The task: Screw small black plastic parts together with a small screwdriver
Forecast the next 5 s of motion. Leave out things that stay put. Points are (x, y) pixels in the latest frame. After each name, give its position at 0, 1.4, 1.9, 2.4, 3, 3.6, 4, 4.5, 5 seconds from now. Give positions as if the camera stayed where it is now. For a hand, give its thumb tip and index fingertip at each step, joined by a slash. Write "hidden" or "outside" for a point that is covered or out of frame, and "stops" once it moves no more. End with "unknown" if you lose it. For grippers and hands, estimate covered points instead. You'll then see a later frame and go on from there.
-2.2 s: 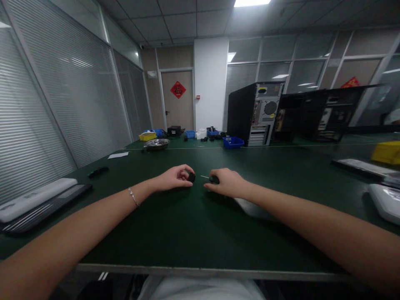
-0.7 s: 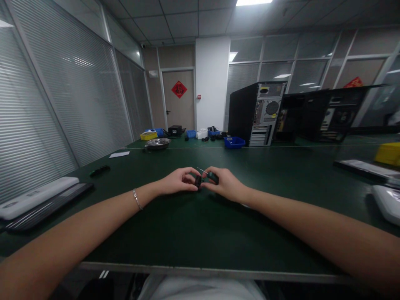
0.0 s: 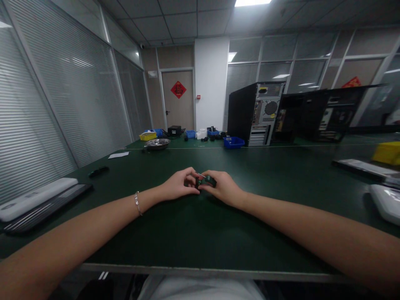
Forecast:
small screwdriver with dark green handle: (209, 181) (205, 183) (202, 190) (203, 192) (207, 178) (208, 177) (207, 177) stops
small black plastic housing: (197, 184) hidden hidden (115, 150) (188, 165) (193, 174) (193, 175) (193, 176) (191, 178)
right hand: (201, 188)/(200, 180) (204, 188)/(197, 183) (202, 197)/(196, 194) (202, 197)/(196, 194) (202, 185)/(201, 178) (205, 180)/(200, 176) (205, 182)/(199, 175) (204, 183)/(201, 180) (204, 186)/(199, 182)

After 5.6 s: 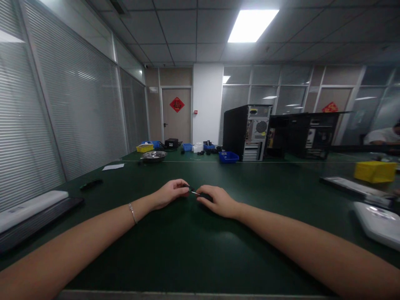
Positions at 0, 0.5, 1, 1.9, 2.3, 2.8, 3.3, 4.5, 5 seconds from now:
right hand: (200, 201)/(196, 196) (201, 196)/(197, 193) (202, 194)/(199, 185) (202, 196)/(196, 188) (202, 196)/(196, 189) stops

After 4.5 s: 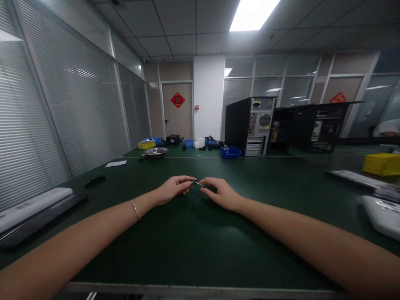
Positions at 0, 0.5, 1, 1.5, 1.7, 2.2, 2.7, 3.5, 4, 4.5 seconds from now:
small screwdriver with dark green handle: (207, 187) (207, 187) (207, 187) (208, 184) (208, 184) (206, 191) (206, 196) (208, 184) (206, 184) (205, 186)
small black plastic housing: (193, 183) (193, 184) (193, 185) (192, 201) (194, 203) (189, 196) (191, 189) (192, 189) (194, 188) (196, 191)
tiny green insert piece: hidden hidden hidden hidden (199, 203) (200, 202) (200, 201) (199, 188) (199, 188) hidden
left hand: (191, 183)/(196, 180) (192, 183)/(198, 182) (191, 182)/(195, 183) (195, 197)/(199, 197) (196, 194)/(198, 193) (192, 204)/(194, 195) (189, 198)/(196, 185) (193, 183)/(196, 189) (194, 189)/(197, 183) (196, 190)/(200, 185)
right hand: (203, 191)/(198, 186) (204, 191)/(199, 186) (203, 191)/(199, 188) (204, 188)/(201, 186) (204, 187)/(201, 186) (204, 206)/(200, 195) (204, 208)/(200, 202) (201, 190)/(200, 189) stops

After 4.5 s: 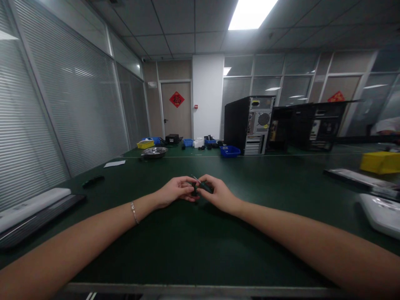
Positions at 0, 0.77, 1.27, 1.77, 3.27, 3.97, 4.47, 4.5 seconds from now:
small black plastic housing: (194, 190) (195, 191) (167, 165) hidden (190, 184) stops
left hand: (195, 189)/(199, 184) (196, 191)/(201, 185) (168, 164)/(170, 164) unknown

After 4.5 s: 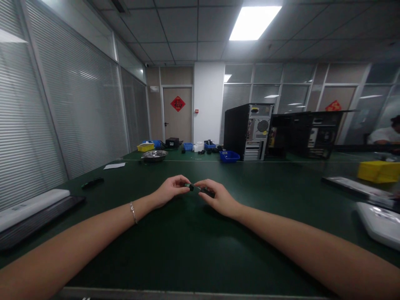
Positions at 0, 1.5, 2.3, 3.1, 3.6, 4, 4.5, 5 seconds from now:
small black plastic housing: (191, 187) (184, 183) (189, 187) (191, 190) (189, 196) (188, 208) (186, 207) (191, 198)
left hand: (189, 190)/(190, 185) (189, 189)/(192, 181) (188, 187)/(194, 185) (191, 190)/(196, 188) (190, 191)/(191, 195) (192, 202)/(197, 197) (187, 219)/(191, 204) (191, 208)/(195, 195)
right hand: (202, 196)/(195, 187) (201, 198)/(194, 190) (202, 196)/(195, 188) (201, 198)/(195, 190) (203, 192)/(197, 184) (202, 194)/(197, 185) (205, 204)/(201, 199) (207, 210)/(202, 205)

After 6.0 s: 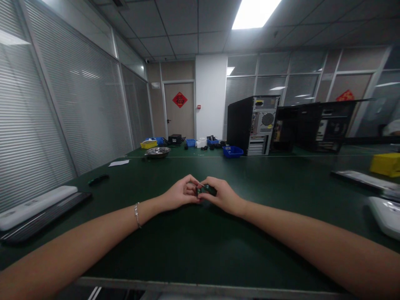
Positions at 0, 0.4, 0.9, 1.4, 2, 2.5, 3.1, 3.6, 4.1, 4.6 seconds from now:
small black plastic housing: (198, 193) (199, 191) (133, 165) (134, 162) (190, 183) (190, 184) (191, 184) (191, 185) (190, 182) (190, 180)
left hand: (200, 201)/(200, 187) (199, 190)/(201, 186) (134, 164)/(139, 161) (134, 162)/(136, 158) (190, 182)/(193, 181) (194, 189)/(197, 183) (193, 189)/(196, 183) (195, 189)/(198, 184) (192, 188)/(195, 180) (194, 187)/(197, 179)
right hand: (200, 197)/(199, 190) (201, 198)/(197, 188) (202, 198)/(197, 183) (202, 198)/(196, 185) (204, 191)/(198, 181) (204, 194)/(197, 186) (204, 194)/(199, 190) stops

